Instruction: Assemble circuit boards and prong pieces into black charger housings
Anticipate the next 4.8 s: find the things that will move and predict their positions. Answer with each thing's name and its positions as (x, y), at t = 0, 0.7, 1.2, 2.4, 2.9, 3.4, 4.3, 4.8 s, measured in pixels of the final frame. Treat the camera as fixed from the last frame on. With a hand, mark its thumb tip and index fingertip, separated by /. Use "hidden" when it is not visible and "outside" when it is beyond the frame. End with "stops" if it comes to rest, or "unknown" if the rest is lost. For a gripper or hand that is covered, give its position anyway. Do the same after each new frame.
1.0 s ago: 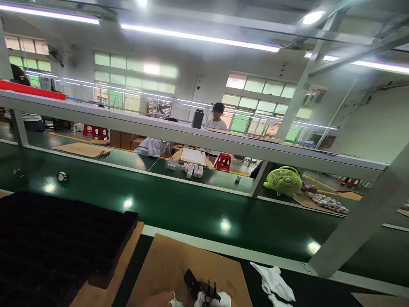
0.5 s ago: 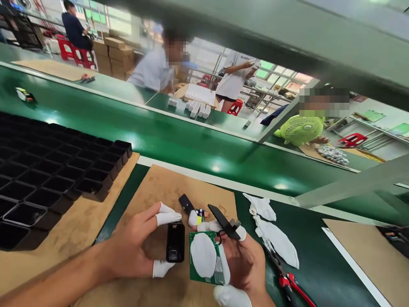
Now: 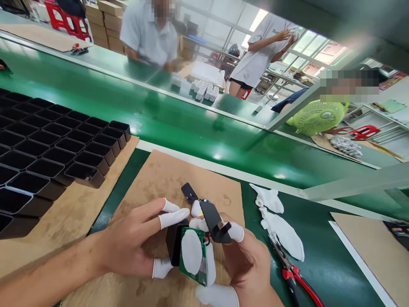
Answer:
green circuit board with black prong cap: (194, 254) (188, 249) (198, 257) (185, 247) (199, 257) (185, 249) (182, 246) (179, 244)
left hand: (173, 254)/(190, 214) (176, 252)/(193, 213) (173, 250)/(190, 212) (173, 252)/(190, 223) (173, 250)/(185, 223) (169, 253)/(180, 229) (170, 256)/(186, 226) (168, 258)/(181, 231)
right hand: (193, 306)/(205, 227) (179, 292)/(193, 238) (196, 298)/(204, 231) (176, 279)/(187, 232) (193, 303)/(211, 230) (177, 283)/(191, 235) (179, 268)/(185, 230) (171, 266)/(175, 228)

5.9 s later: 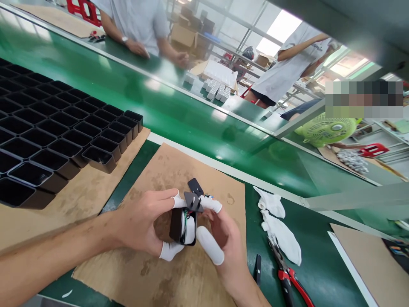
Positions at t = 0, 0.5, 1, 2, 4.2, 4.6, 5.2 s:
green circuit board with black prong cap: (188, 228) (185, 233) (185, 231) (190, 233) (206, 244) (197, 239) (194, 238)
left hand: (177, 237)/(186, 220) (173, 241)/(188, 219) (175, 241)/(191, 216) (173, 245)/(185, 225) (176, 241)/(195, 211) stops
right hand: (188, 229)/(192, 200) (206, 225)/(206, 210) (205, 224)/(207, 210) (174, 263)/(188, 214) (200, 282)/(208, 217) (190, 269)/(210, 226) (188, 263)/(204, 229)

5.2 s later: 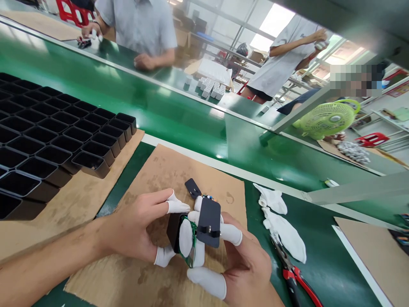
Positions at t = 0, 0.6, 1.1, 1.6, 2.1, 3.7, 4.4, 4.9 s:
black charger housing: (174, 232) (174, 232) (174, 231) (175, 231) (176, 229) (181, 226) (175, 233) (174, 232)
green circuit board with black prong cap: (189, 241) (188, 240) (188, 238) (188, 239) (190, 241) (212, 250) (187, 240) (184, 240)
left hand: (173, 245)/(193, 213) (172, 244)/(193, 217) (171, 247)/(189, 218) (172, 248)/(191, 216) (171, 248)/(193, 215) (169, 239)/(180, 216) (170, 245)/(184, 219) (172, 246)/(185, 218)
right hand: (184, 268)/(198, 232) (183, 262)/(198, 226) (183, 258)/(198, 225) (181, 263)/(194, 224) (184, 264)/(198, 227) (201, 285)/(224, 235) (185, 265)/(198, 231) (180, 262)/(192, 230)

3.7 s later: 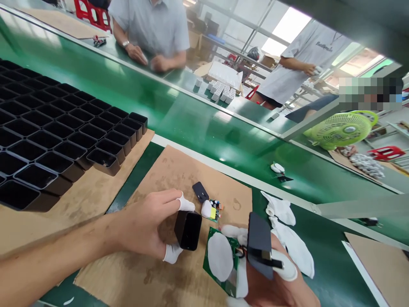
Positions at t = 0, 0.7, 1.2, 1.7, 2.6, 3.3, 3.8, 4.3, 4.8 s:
black charger housing: (188, 230) (182, 237) (181, 236) (181, 237) (188, 235) (182, 236) stops
green circuit board with black prong cap: (222, 258) (197, 247) (193, 246) (192, 244) (219, 251) (199, 247) (195, 246) (194, 245) (192, 244)
left hand: (175, 242)/(187, 221) (176, 248)/(192, 223) (178, 250)/(193, 223) (178, 251)/(192, 225) (178, 249)/(191, 222) (177, 249)/(193, 223) (178, 251)/(193, 224) (177, 252)/(194, 223) (179, 255)/(193, 226)
right hand: (209, 293)/(236, 245) (194, 272)/(209, 239) (188, 268)/(203, 237) (188, 262)/(200, 236) (219, 281)/(249, 235) (193, 272)/(211, 235) (190, 268)/(205, 233) (190, 267)/(201, 231) (183, 262)/(193, 224)

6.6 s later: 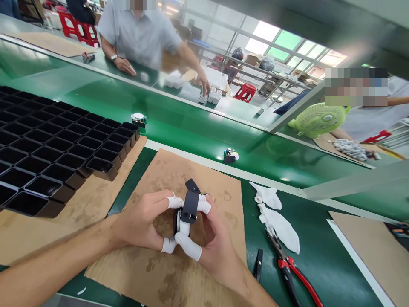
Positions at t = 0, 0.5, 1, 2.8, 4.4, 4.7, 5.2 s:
black charger housing: (180, 225) (182, 223) (181, 223) (219, 243) (240, 278) (218, 285) (162, 287)
green circuit board with black prong cap: (183, 224) (185, 225) (185, 225) (223, 226) (264, 270) (242, 283) (177, 278)
green circuit board with black prong cap: (231, 155) (231, 155) (231, 155) (231, 155) (174, 139) (173, 193) (152, 218)
left hand: (175, 232)/(188, 209) (179, 236)/(188, 207) (178, 233)/(192, 204) (176, 174)/(173, 164) (177, 138)/(173, 130) (165, 188)/(169, 178) (153, 294)/(164, 259)
right hand: (176, 235)/(184, 205) (193, 224)/(187, 202) (193, 226)/(187, 201) (245, 257)/(231, 229) (261, 302)/(258, 277) (237, 305)/(242, 281) (200, 299)/(206, 274)

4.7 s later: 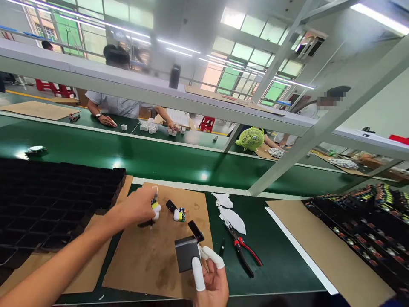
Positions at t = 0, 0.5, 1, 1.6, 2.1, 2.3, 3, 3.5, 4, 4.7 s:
black charger housing: (187, 254) (156, 273) (146, 269) (132, 263) (130, 263) (132, 266) (120, 237) (115, 243) (103, 233) (112, 245)
green circuit board with black prong cap: (199, 246) (165, 267) (156, 267) (142, 267) (142, 263) (144, 265) (169, 246) (173, 245) (173, 241) (173, 241)
green circuit board with black prong cap: (155, 208) (143, 228) stops
red and black needle-nose pliers: (238, 242) (238, 242) (238, 248) (178, 279) (173, 275) (172, 275) (198, 262) (199, 260) (242, 238) hidden
left hand: (150, 208)/(152, 200) (151, 286)/(155, 258) unknown
right hand: (195, 256)/(202, 250) (178, 265)/(183, 256) (241, 252)/(239, 257) (186, 295)/(180, 293) (180, 284)/(177, 288) (177, 285)/(177, 289) (200, 269)/(200, 277) (205, 262)/(212, 278) (251, 254)/(248, 255) (170, 212)/(177, 209)

